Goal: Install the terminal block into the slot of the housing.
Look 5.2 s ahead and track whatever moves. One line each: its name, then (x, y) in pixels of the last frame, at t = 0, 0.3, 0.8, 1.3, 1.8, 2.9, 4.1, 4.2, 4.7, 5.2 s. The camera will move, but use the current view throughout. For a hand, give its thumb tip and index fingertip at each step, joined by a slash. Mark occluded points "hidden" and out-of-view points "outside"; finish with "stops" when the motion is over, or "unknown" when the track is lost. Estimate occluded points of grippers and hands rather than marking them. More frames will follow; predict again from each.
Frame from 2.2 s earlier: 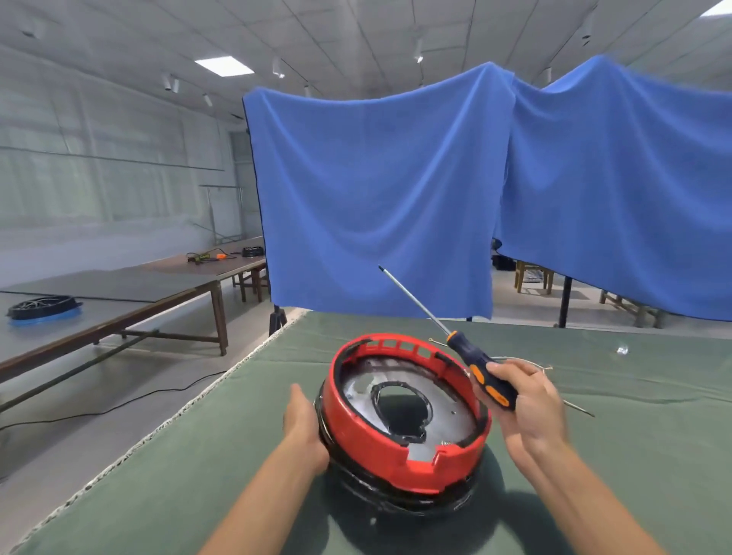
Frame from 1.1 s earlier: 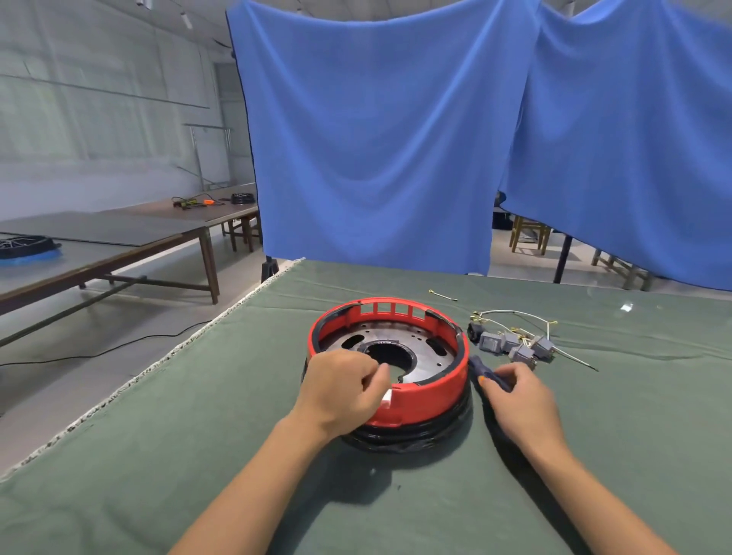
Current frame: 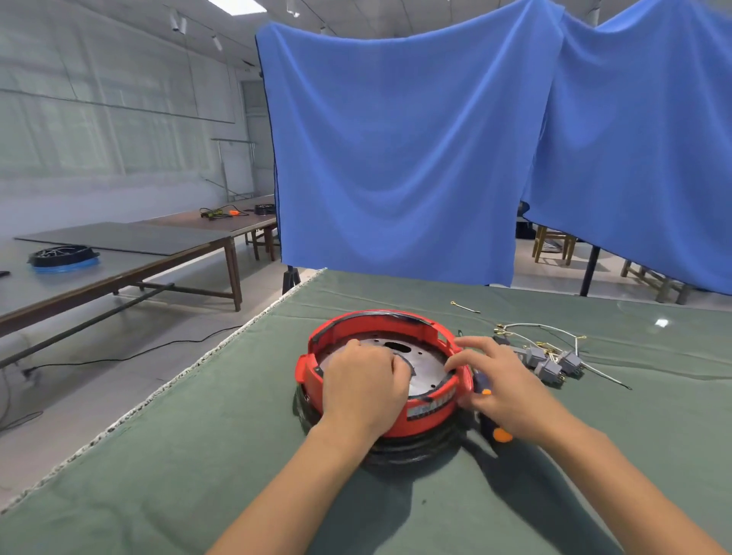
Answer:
round red and black housing: (383, 383) (379, 384) (404, 366) (402, 361) (399, 361) (393, 365) (392, 363) (392, 364) (395, 365) (396, 376)
gray terminal block: (520, 352) (520, 352) (520, 352) (507, 350) (470, 342) (422, 404) (428, 391) (430, 391) (427, 395) (391, 387)
left hand: (395, 349)/(383, 375) (425, 362)/(396, 391) (424, 356)/(412, 393) (411, 349)/(400, 384) (351, 354)/(372, 349) (344, 379)/(366, 361) (428, 389)/(415, 368) (430, 387)/(417, 368) (424, 384)/(417, 370) (384, 351)/(372, 386)
right hand: (455, 401)/(440, 370) (435, 403)/(427, 369) (525, 368)/(521, 343) (499, 360)/(507, 359) (451, 339)/(449, 349) (432, 401)/(430, 389) (427, 397)/(433, 398) (430, 392)/(445, 387) (427, 387)/(425, 372) (429, 399)/(435, 366)

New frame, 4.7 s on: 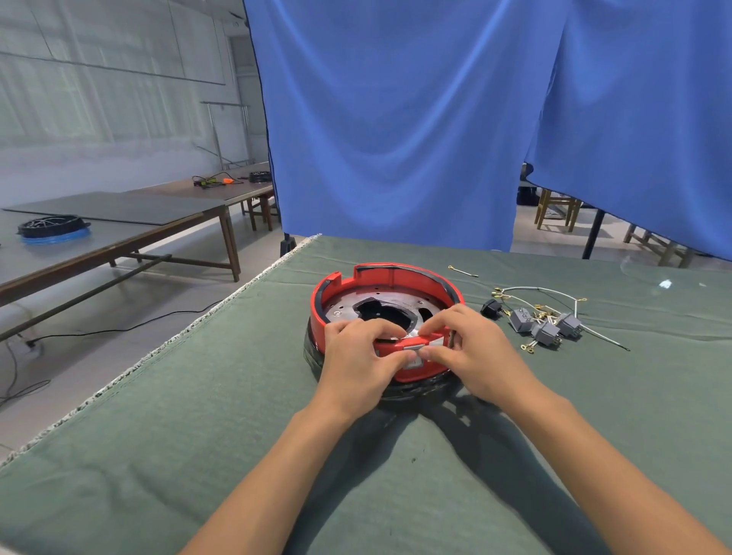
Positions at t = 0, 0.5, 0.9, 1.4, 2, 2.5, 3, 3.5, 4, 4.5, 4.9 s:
gray terminal block: (414, 355) (372, 340) stops
gray terminal block: (522, 320) (522, 320) (522, 320) (524, 318) (458, 288) (433, 317) (420, 319) (428, 341) (403, 348) stops
left hand: (416, 347)/(409, 332) (374, 313)/(362, 349) (391, 324)/(379, 354) (415, 312)/(402, 346) (415, 315)/(412, 332) (410, 319)/(423, 308) (410, 310)/(421, 304) (361, 328)/(386, 320) (386, 358)/(408, 320) (406, 344)/(403, 324) (411, 343)/(403, 326)
right hand: (419, 349)/(417, 334) (421, 362)/(428, 329) (409, 354)/(419, 340) (515, 315)/(535, 306) (457, 292)/(446, 293) (424, 331)/(429, 312) (416, 324)/(400, 320) (419, 352)/(425, 332) (406, 357)/(408, 342) (404, 349)/(417, 331) (402, 347)/(406, 325)

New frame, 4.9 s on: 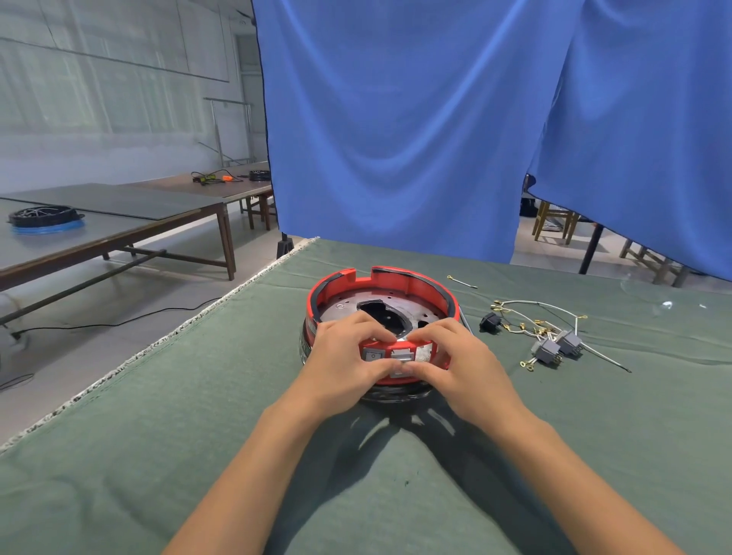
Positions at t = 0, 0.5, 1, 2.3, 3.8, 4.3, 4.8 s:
gray terminal block: (546, 350) (546, 350) (546, 350) (492, 320) (429, 354) (439, 354) (439, 358)
left hand: (408, 357)/(401, 339) (398, 349)/(400, 336) (397, 328)/(391, 346) (421, 343)/(428, 332) (405, 339)/(412, 336) stops
right hand: (399, 361)/(404, 338) (410, 353)/(405, 342) (405, 356)/(397, 344) (488, 330)/(489, 311) (424, 351)/(426, 340) (435, 343)/(431, 344) (444, 364)/(435, 351)

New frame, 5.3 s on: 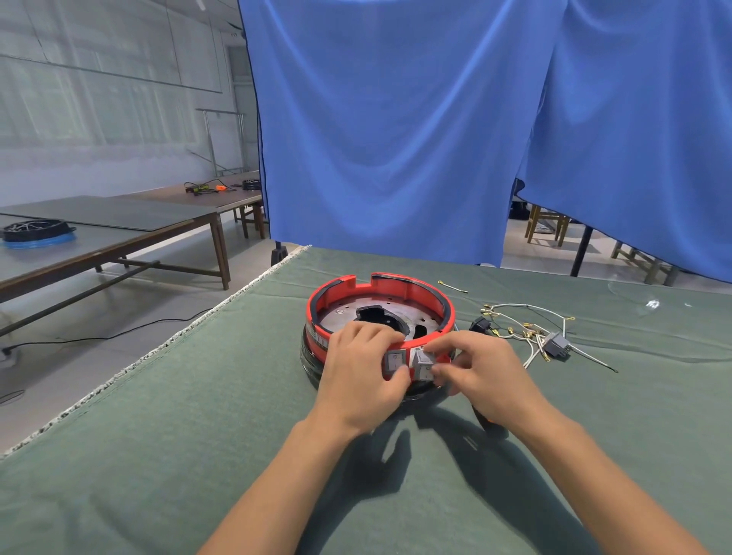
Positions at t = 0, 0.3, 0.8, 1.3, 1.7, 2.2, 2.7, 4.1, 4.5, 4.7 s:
gray terminal block: (557, 346) (557, 346) (557, 346) (557, 346) (557, 346) (557, 346) (557, 346) (546, 345) (489, 330) (479, 339)
left hand: (409, 361)/(408, 335) (427, 367)/(413, 335) (420, 362)/(410, 335) (418, 366)/(407, 338) (411, 364)/(404, 336) (425, 361)/(413, 341) (423, 352)/(421, 339) (439, 341)/(429, 341) (436, 352)/(428, 344) (437, 354)/(430, 347)
right hand: (435, 368)/(424, 355) (425, 368)/(415, 354) (422, 362)/(436, 358) (418, 365)/(424, 375) (411, 380)/(427, 372) (422, 360)/(414, 341) (419, 362)/(419, 347) (535, 343)/(553, 345) (479, 349)/(485, 325) (469, 358)/(473, 331)

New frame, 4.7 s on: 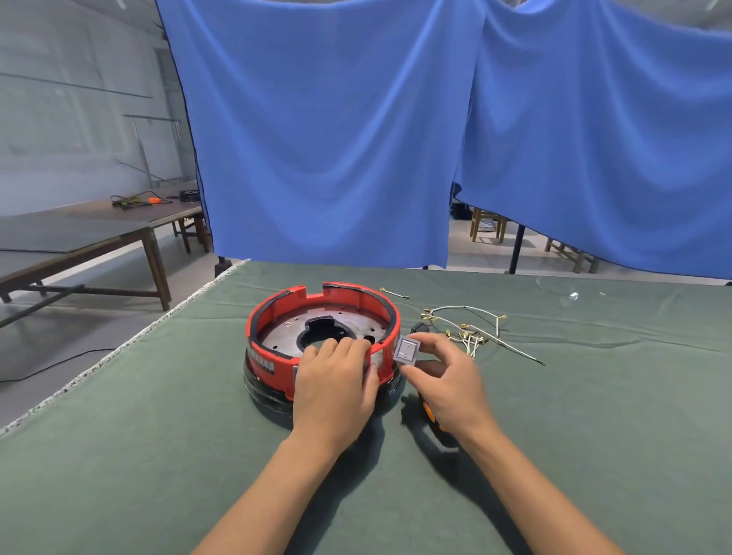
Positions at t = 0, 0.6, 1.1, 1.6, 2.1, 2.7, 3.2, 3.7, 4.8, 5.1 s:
round red and black housing: (324, 352) (322, 348) (323, 346) (326, 347) (324, 346) (326, 348) (333, 348) (326, 359) (300, 360) (301, 355)
gray terminal block: (407, 350) (392, 360) (370, 367) (362, 366) (359, 363) (358, 365) (355, 369) hidden (270, 312) (270, 312)
left hand: (370, 368)/(364, 362) (351, 363)/(359, 350) (337, 374)/(357, 345) (345, 364)/(364, 342) (369, 358)/(365, 344) (375, 368)/(369, 342) (369, 361)/(370, 343) (312, 359)/(319, 372) (341, 356)/(328, 381) (343, 351)/(330, 377)
right hand: (403, 369)/(404, 342) (378, 373)/(388, 351) (357, 376)/(400, 368) (350, 376)/(384, 370) (364, 376)/(381, 370) (374, 370)/(361, 342) (372, 365)/(362, 346) (394, 371)/(379, 349) (418, 332)/(407, 323) (407, 330)/(421, 326)

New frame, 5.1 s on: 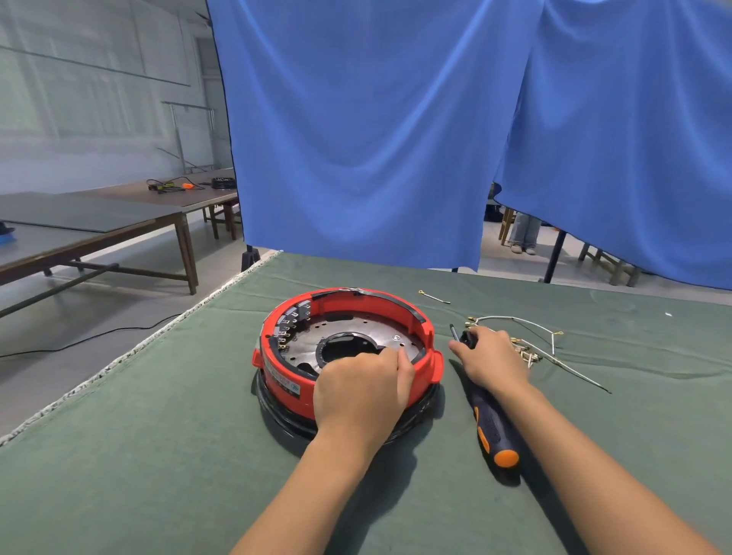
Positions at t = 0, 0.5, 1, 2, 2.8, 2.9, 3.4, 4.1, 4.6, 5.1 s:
round red and black housing: (347, 364) (345, 367) (359, 388) (358, 370) (361, 374) stops
black socket block: (468, 339) (460, 353) (470, 366) (471, 357) (417, 380) (410, 379) (409, 384) (402, 382) (413, 385) (418, 387)
left hand: (392, 363)/(377, 391) (395, 368)/(379, 396) (355, 377)/(321, 401) (383, 362)/(384, 367) (371, 375)/(395, 379) (370, 372)/(394, 377) (395, 359)/(386, 378) (384, 351)/(377, 383) (403, 356)/(376, 396) (409, 361)/(407, 343)
right hand: (453, 341)/(467, 338) (451, 368)/(452, 342) (462, 383)/(445, 343) (476, 348)/(470, 342) (425, 366)/(419, 358) (419, 368)/(414, 360) (416, 375)/(413, 366) (415, 373)/(411, 368) (415, 376)/(407, 367) (431, 372)/(419, 368)

